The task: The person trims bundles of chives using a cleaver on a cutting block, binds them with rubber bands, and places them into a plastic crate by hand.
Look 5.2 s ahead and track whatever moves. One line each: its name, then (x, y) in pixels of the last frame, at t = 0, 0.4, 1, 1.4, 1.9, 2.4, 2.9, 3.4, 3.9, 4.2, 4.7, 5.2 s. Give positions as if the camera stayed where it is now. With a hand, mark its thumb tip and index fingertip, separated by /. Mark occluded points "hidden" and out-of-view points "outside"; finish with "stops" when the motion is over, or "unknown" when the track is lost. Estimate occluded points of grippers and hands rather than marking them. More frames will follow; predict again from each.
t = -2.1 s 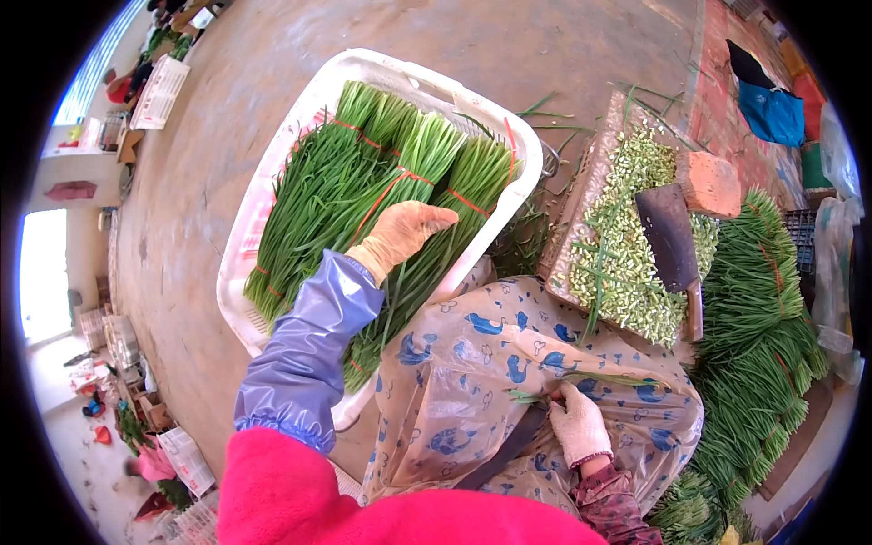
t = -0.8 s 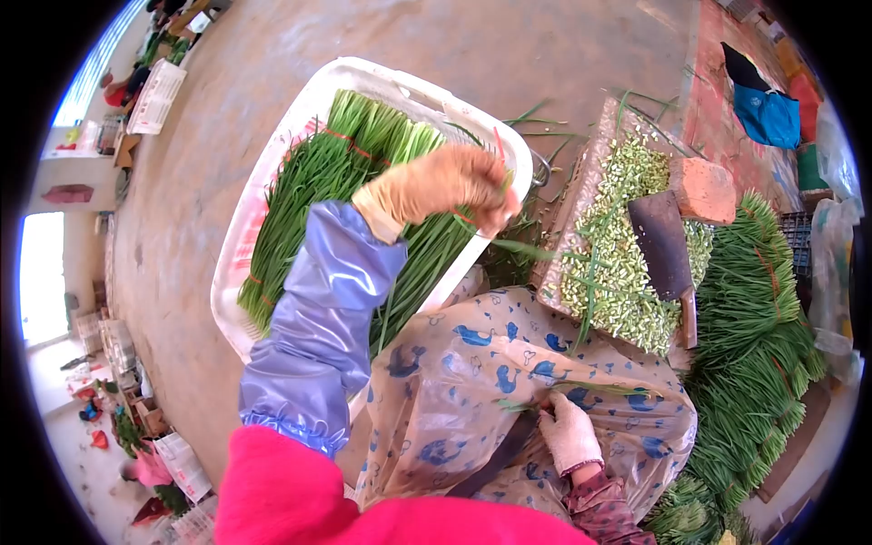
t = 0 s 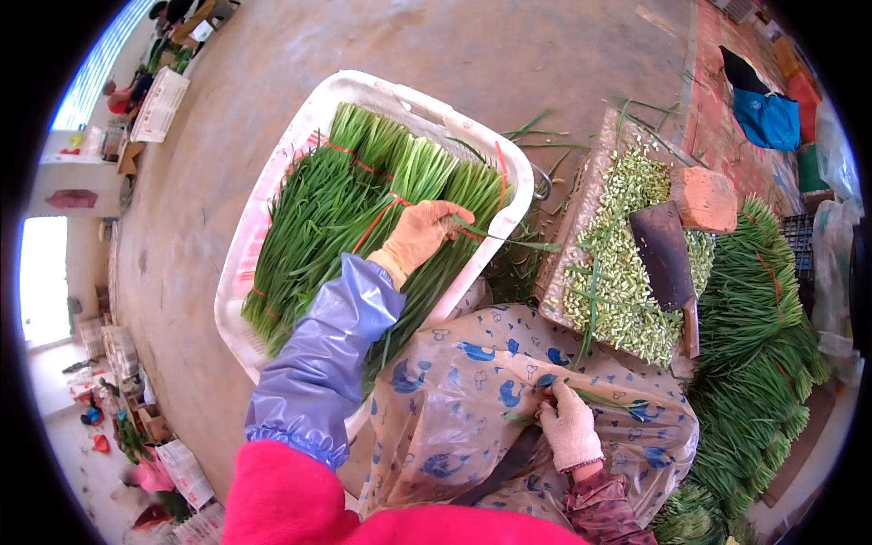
chive bundle with red tie: (381, 232) (381, 232) (396, 216) (417, 227) (404, 215) (385, 242) stops
single chive leaf: (504, 240) (378, 58) hidden hidden hidden hidden hidden hidden hidden hidden hidden hidden
chive bundle with red tie: (749, 320) (749, 320) (749, 320) (749, 320) (749, 320) (749, 320) (752, 323) (761, 355) (781, 406) (721, 443) (588, 539) outside
left hand: (461, 226)/(473, 219) (436, 77)/(434, 54) (422, 195)/(391, 156) (430, 203)/(420, 160) (421, 194)/(400, 152) (371, 279)/(356, 234) (511, 311)/(501, 277) (500, 310)/(487, 285) (763, 447)/(774, 317) outside/(783, 472) outside/(627, 500) outside/(646, 505)
right hand: (546, 404)/(550, 394) (547, 403)/(551, 391) (543, 405)/(549, 390) (545, 409)/(551, 395) (536, 407)/(544, 396) (742, 400)/(746, 395) (740, 327)/(745, 345) (762, 372)/(765, 366) (742, 497)/(769, 459) outside/(691, 505) outside outside

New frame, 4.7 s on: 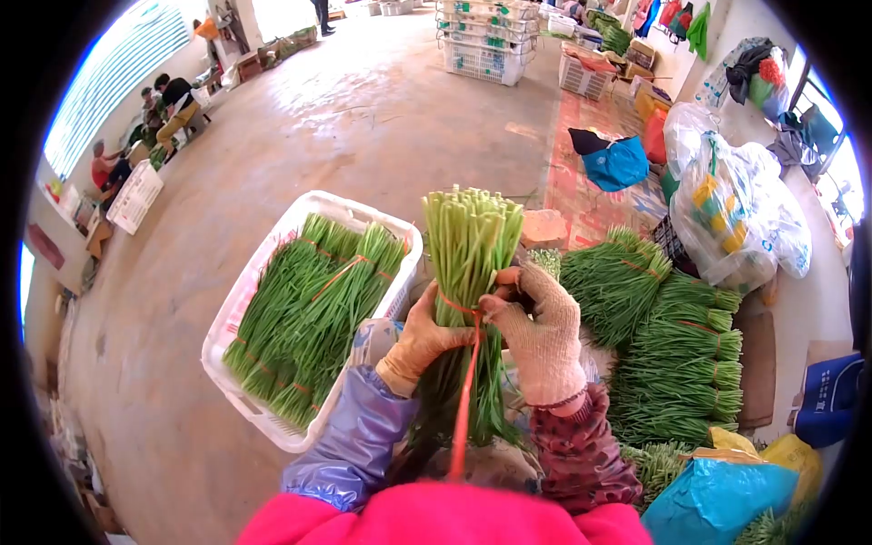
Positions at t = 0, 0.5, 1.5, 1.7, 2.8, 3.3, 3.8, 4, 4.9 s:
chive bundle with red tie: (470, 320) (487, 329) (500, 307) (517, 318) (428, 244) (401, 340) (457, 331) (455, 348) (391, 324)
left hand: (484, 335)/(467, 276) (503, 367)/(491, 292) (505, 344)/(471, 267) (504, 347)/(482, 249) (415, 171)/(416, 172) (358, 365)/(374, 344) (406, 386)/(432, 312) (432, 358)/(428, 293) (384, 300)/(383, 287)
right hand: (495, 301)/(499, 290) (521, 313)/(531, 306) (495, 313)/(537, 260) (539, 301)/(565, 265) (565, 302)/(563, 299) (478, 373)/(477, 348) (491, 376)/(487, 364) (502, 369)/(499, 352) (431, 381)/(428, 356)

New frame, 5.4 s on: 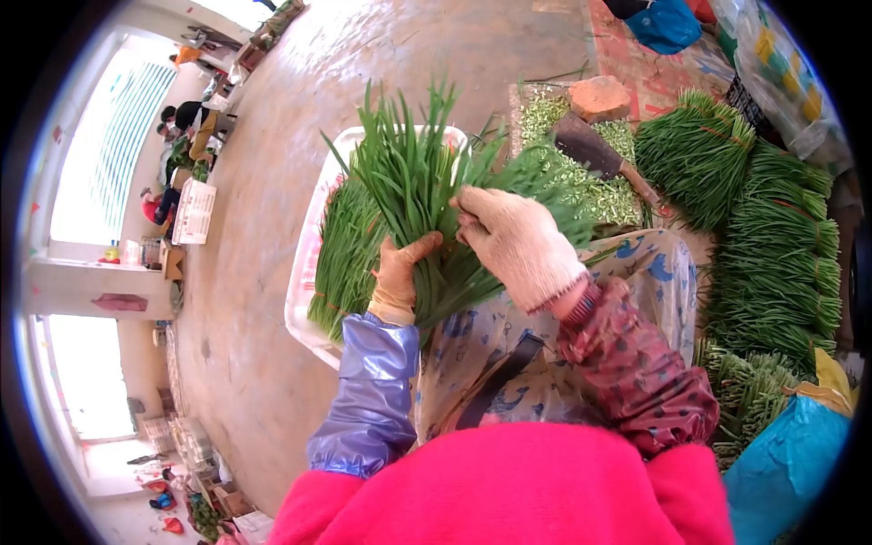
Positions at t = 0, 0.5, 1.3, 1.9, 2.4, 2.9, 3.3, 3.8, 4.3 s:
chive bundle with red tie: (436, 238) (436, 249) (437, 253) (439, 248) (487, 270) (511, 303) (515, 300) (517, 299) (521, 292)
left hand: (434, 235)/(428, 216) (441, 249)/(437, 226) (425, 239)/(423, 222) (417, 230)/(412, 214) (484, 324)/(488, 279) (498, 290)/(490, 218) (506, 265)/(496, 240) (504, 262)/(493, 238) (503, 265)/(501, 243)
right hand: (470, 233)/(475, 214) (456, 218)/(460, 198) (476, 234)/(477, 194) (498, 312)/(490, 279) (507, 304)/(494, 270) (527, 296)/(516, 266) (669, 222)/(676, 202) (590, 293)/(600, 292) (569, 258)/(581, 252)

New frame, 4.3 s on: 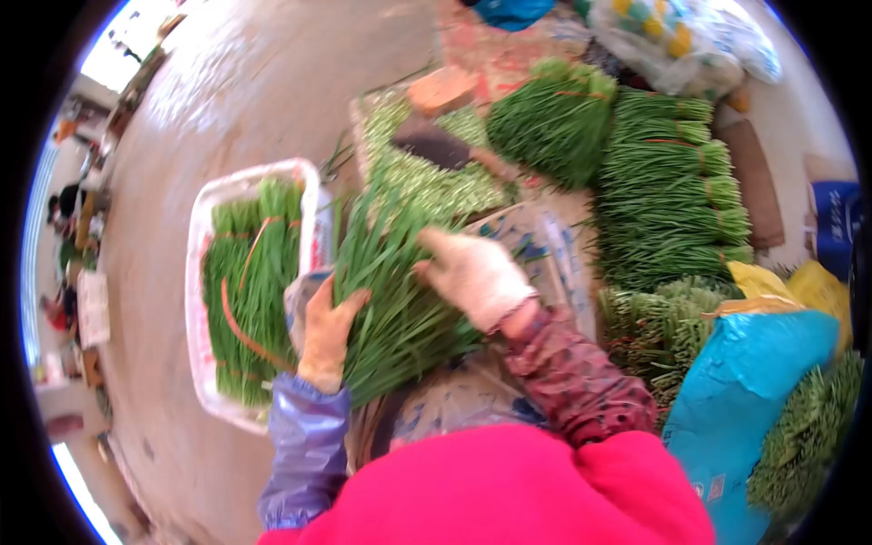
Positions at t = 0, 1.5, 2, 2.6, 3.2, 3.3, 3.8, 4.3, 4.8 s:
chive bundle with red tie: (388, 313) (350, 316) (344, 313) (343, 317) (352, 318) (340, 315) (353, 326) (345, 322) (350, 350)
left hand: (363, 291)/(357, 269) (327, 287)/(321, 270) (335, 287)/(322, 265) (337, 286)/(326, 268) (334, 284)/(317, 270) (333, 283)/(319, 267) (315, 282)/(314, 269) (331, 284)/(309, 263) (336, 469)/(339, 450)
right hand: (424, 265)/(436, 255) (406, 354)/(396, 312) (377, 328)/(376, 309) (362, 322)/(363, 309) (379, 267)/(380, 250) (357, 307)/(353, 287) (420, 287)/(437, 287) (378, 351)/(345, 311) (396, 355)/(362, 312)

